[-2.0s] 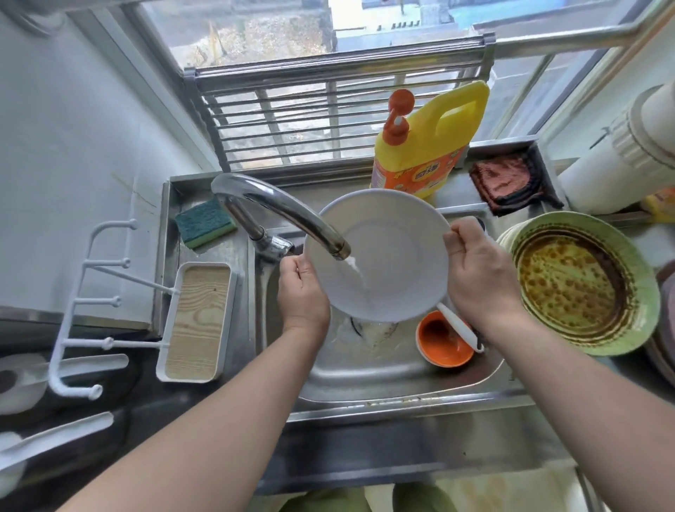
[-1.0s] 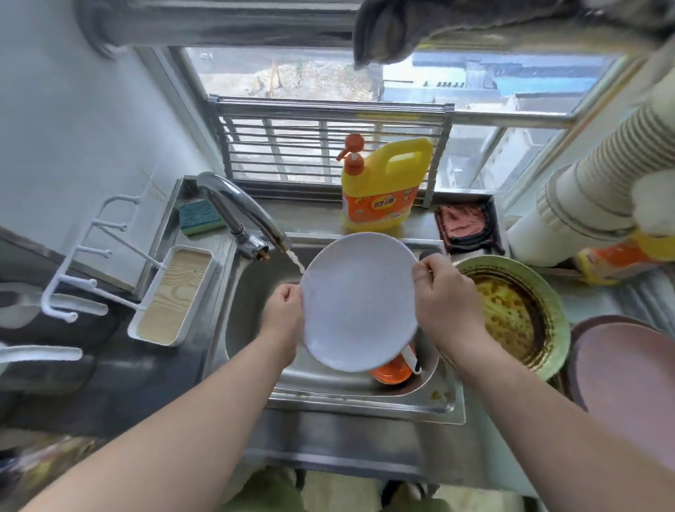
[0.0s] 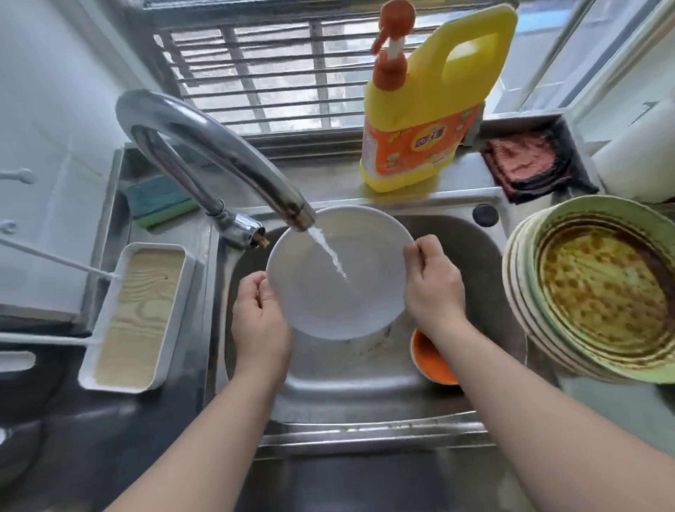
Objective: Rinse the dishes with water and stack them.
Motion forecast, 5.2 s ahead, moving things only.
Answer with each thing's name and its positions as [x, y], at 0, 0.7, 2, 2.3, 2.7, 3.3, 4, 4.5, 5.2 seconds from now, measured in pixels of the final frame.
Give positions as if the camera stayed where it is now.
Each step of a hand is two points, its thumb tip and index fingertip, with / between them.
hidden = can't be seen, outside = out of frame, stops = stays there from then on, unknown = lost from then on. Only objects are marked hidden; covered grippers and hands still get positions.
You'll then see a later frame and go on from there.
white plate: [340, 272] [406, 320] [330, 327] [317, 319] [321, 302] [384, 306] [349, 288] [316, 305] [380, 290]
left hand: [263, 277]/[275, 275] [342, 306]/[342, 310] [256, 312]/[275, 329] [243, 335]/[266, 331] [265, 319]/[289, 316] [330, 255]/[343, 269] [297, 299]/[307, 308] [311, 351]/[315, 345] [301, 252]/[320, 265]
right hand: [410, 243]/[414, 264] [480, 277]/[469, 277] [422, 296]/[394, 325] [391, 269]/[390, 307] [394, 246]/[389, 283] [451, 308]/[425, 318] [410, 252]/[396, 257] [337, 240]/[341, 261] [454, 303]/[435, 302]

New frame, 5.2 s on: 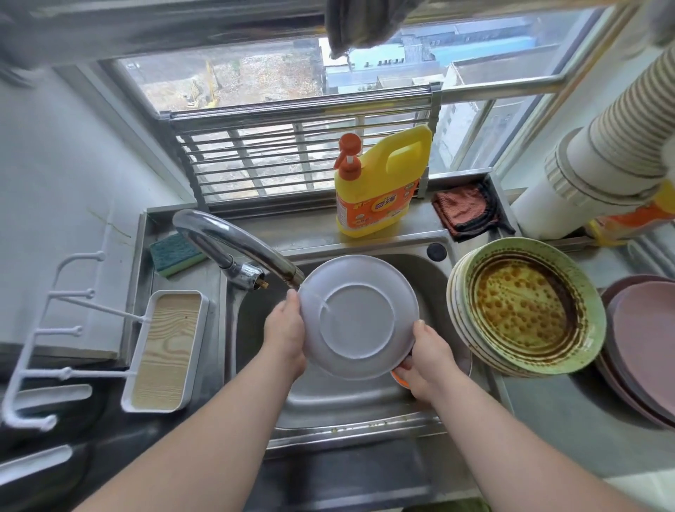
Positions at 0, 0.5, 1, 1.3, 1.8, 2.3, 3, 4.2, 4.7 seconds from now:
white plate: [358, 317] [317, 325] [351, 339] [384, 328] [349, 338] [308, 325] [362, 294] [454, 320] outside
left hand: [294, 291]/[310, 300] [252, 309]/[268, 310] [300, 335]/[315, 342] [321, 321]/[364, 339] [301, 345]/[300, 322] [261, 336]/[257, 303] [295, 297]/[321, 303] [383, 305]/[387, 333] [635, 311]/[613, 314]
right hand: [416, 324]/[402, 324] [373, 310]/[357, 326] [393, 320]/[391, 313] [424, 296]/[417, 294] [401, 322]/[388, 329] [372, 299]/[359, 305] [409, 258]/[391, 258] [555, 304]/[544, 325] outside

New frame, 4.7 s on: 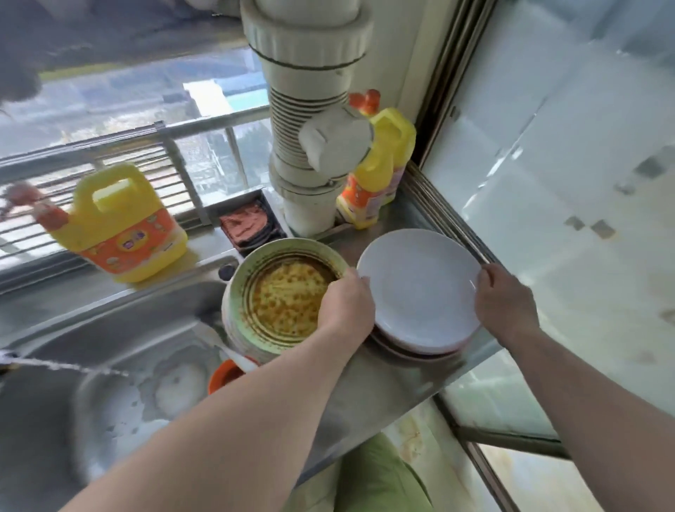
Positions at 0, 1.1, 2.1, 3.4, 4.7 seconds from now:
green plate: [289, 296] [289, 298] [81, 416] [104, 351] [41, 394]
left hand: [360, 275]/[356, 282] [230, 291]/[225, 294] outside/[5, 429] [64, 387]/[79, 386] outside
right hand: [489, 275]/[477, 287] [350, 280]/[351, 273] [168, 364]/[178, 366] [127, 283]/[150, 287] [131, 335]/[143, 347]

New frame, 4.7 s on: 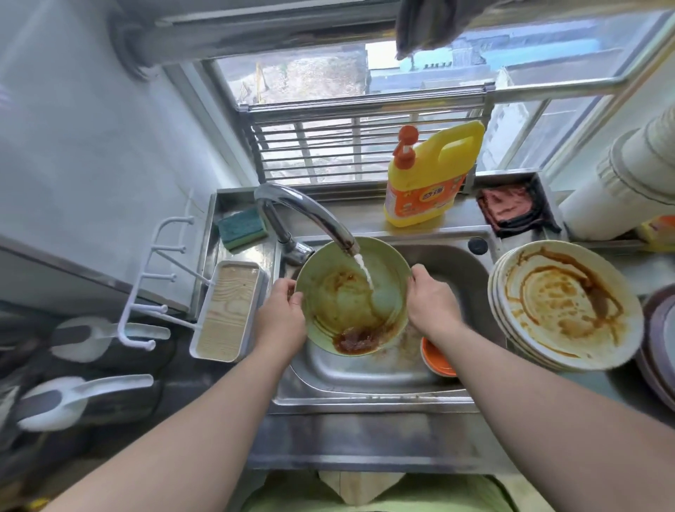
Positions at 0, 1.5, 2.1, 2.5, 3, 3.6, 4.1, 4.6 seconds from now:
green plate: [353, 296] [387, 321] [333, 317] [363, 305] [410, 292] [416, 282] [382, 285] [358, 281]
left hand: [296, 291]/[301, 289] [335, 314]/[344, 331] [277, 280]/[286, 284] [303, 300]/[321, 303] [349, 286]/[378, 295] [352, 252]/[377, 259] [327, 252]/[341, 253] [309, 240]/[323, 242]
right hand: [411, 275]/[415, 289] [444, 305]/[426, 290] [382, 290]/[368, 300] [409, 261]/[398, 269] [450, 242]/[440, 246] [481, 265]/[469, 253] [442, 284]/[430, 277] [410, 282]/[397, 278]

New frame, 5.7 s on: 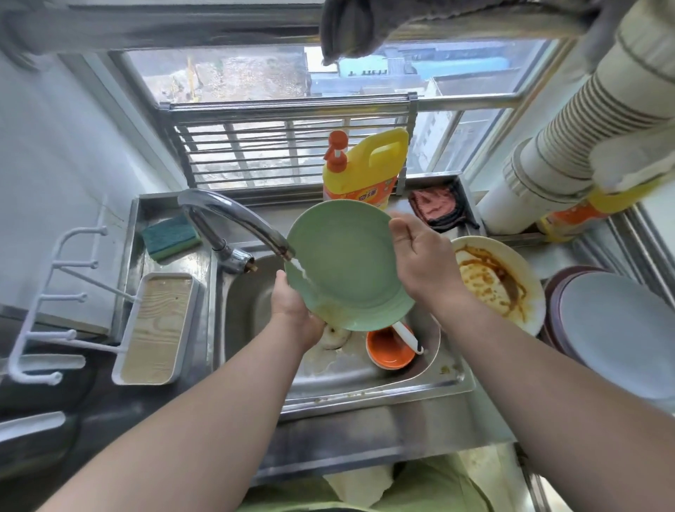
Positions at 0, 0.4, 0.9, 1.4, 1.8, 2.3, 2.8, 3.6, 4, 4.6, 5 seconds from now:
green plate: [350, 265] [364, 301] [324, 309] [307, 306] [332, 300] [312, 323] [314, 330] [279, 311] [284, 296] [360, 307] [336, 321]
left hand: [286, 266]/[318, 259] [294, 303]/[338, 309] [249, 284]/[285, 301] [231, 283]/[269, 300] [255, 284]/[297, 299] [250, 299]/[281, 312] [262, 315]/[272, 326] [224, 268]/[231, 253] [217, 292]/[231, 289] [316, 306]/[328, 310] [285, 301]/[295, 306]
right hand: [396, 218]/[382, 216] [405, 245]/[388, 255] [383, 268]/[368, 281] [367, 263]/[348, 274] [386, 251]/[365, 263] [356, 309]/[338, 314] [358, 346]/[344, 352] [320, 286]/[309, 297] [329, 249]/[322, 261] [396, 246]/[387, 259] [380, 293]/[373, 311]

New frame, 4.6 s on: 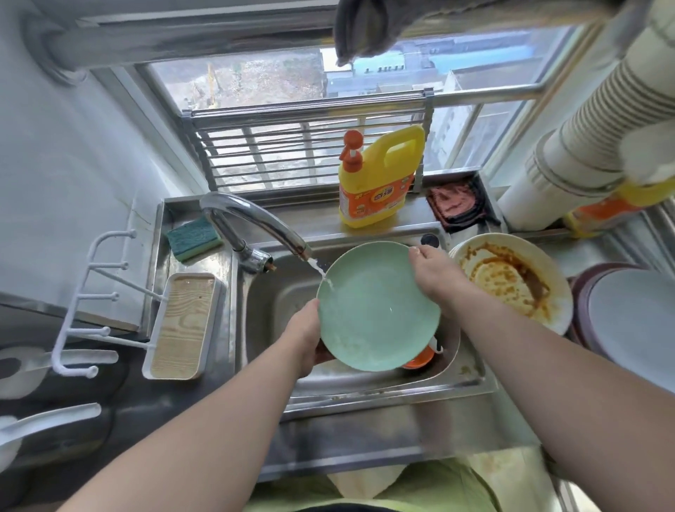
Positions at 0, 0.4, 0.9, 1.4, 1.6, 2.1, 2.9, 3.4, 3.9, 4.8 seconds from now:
green plate: [378, 306] [353, 320] [311, 298] [370, 295] [387, 298] [373, 293] [365, 313] [324, 322] [328, 317] [328, 316]
left hand: [334, 305]/[346, 309] [303, 300]/[313, 305] [255, 272]/[267, 272] [308, 279]/[328, 288] [337, 274]/[353, 286] [347, 331]/[356, 340] [305, 276]/[327, 278] [276, 314]/[291, 316] [274, 309]/[295, 316] [275, 302]/[296, 308]
right hand: [413, 244]/[405, 257] [397, 292]/[390, 310] [360, 266]/[348, 273] [415, 251]/[397, 259] [429, 249]/[416, 239] [424, 252]/[408, 252] [415, 298]/[400, 307] [369, 288]/[359, 302] [374, 280]/[363, 291] [379, 284]/[366, 294]

